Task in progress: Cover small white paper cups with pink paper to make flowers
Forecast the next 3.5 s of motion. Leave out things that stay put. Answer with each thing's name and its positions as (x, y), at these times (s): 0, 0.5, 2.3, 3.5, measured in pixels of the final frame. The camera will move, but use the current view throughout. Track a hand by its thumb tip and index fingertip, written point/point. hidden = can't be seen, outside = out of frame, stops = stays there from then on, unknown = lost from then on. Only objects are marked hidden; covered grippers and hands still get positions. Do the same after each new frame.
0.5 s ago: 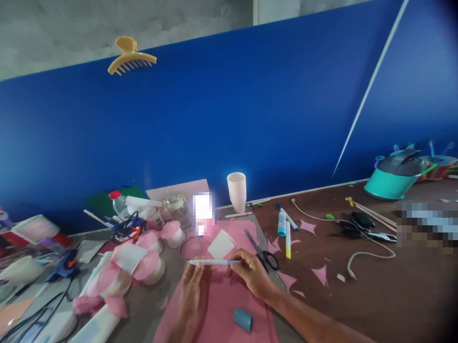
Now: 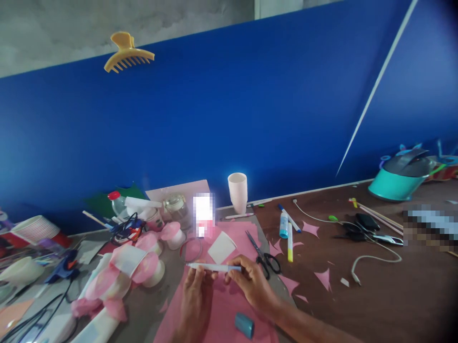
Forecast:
white glue pen with blue end: (215, 268) (230, 294) (252, 278) (248, 312)
small white paper cup: (222, 248) (222, 248) (216, 278) hidden
right hand: (226, 269)/(227, 273) (223, 316)/(209, 284) (243, 277)/(232, 271) (232, 299)/(218, 294)

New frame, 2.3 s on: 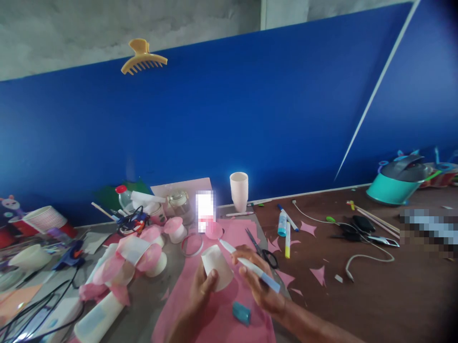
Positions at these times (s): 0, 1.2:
white glue pen with blue end: (250, 267) (246, 298)
right hand: (242, 265)/(232, 261) (231, 286)/(218, 281)

